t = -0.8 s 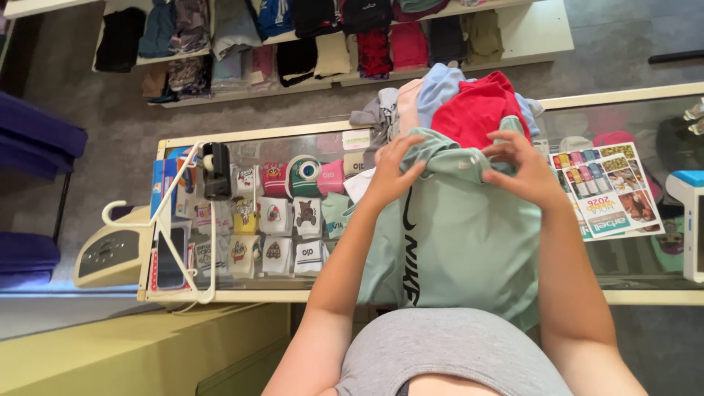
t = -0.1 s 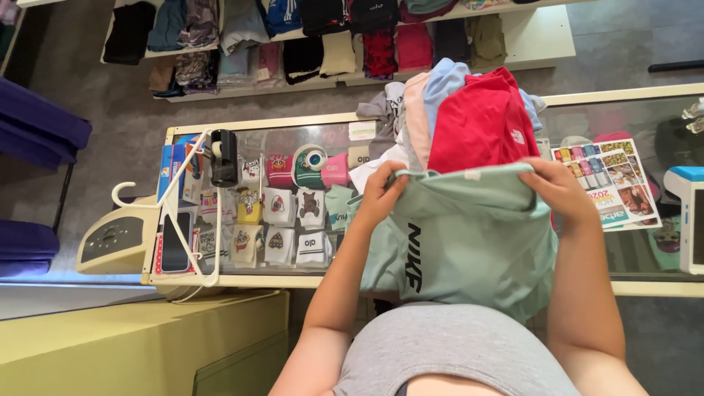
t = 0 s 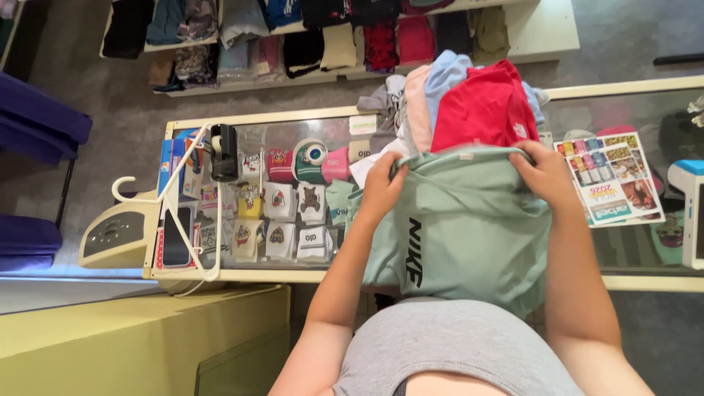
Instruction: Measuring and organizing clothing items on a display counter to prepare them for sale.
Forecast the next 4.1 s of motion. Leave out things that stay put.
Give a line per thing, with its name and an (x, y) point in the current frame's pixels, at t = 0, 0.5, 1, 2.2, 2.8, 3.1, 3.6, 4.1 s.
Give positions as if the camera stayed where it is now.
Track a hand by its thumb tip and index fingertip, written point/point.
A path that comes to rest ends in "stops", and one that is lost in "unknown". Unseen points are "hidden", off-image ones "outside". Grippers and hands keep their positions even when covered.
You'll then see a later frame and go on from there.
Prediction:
black tape dispenser: (223, 152) (223, 152) (223, 152) (223, 152) (223, 154) (220, 156) (283, 202) (306, 212)
white plastic hanger: (189, 202) (189, 202) (189, 202) (189, 202) (189, 202) (189, 202) (210, 211) (217, 207)
left hand: (405, 167)/(404, 161) (444, 166)/(450, 145) (442, 169)/(444, 143) (310, 215)/(303, 202) (241, 172)/(209, 169) (239, 171)/(207, 167) (300, 226)/(266, 213) (326, 236)/(293, 221)
right hand: (510, 156)/(507, 151) (471, 176)/(473, 153) (466, 182)/(450, 154) (497, 206)/(501, 185) (479, 215)/(480, 199) (464, 220)/(459, 208) (365, 242)/(353, 234) (331, 252)/(324, 243)

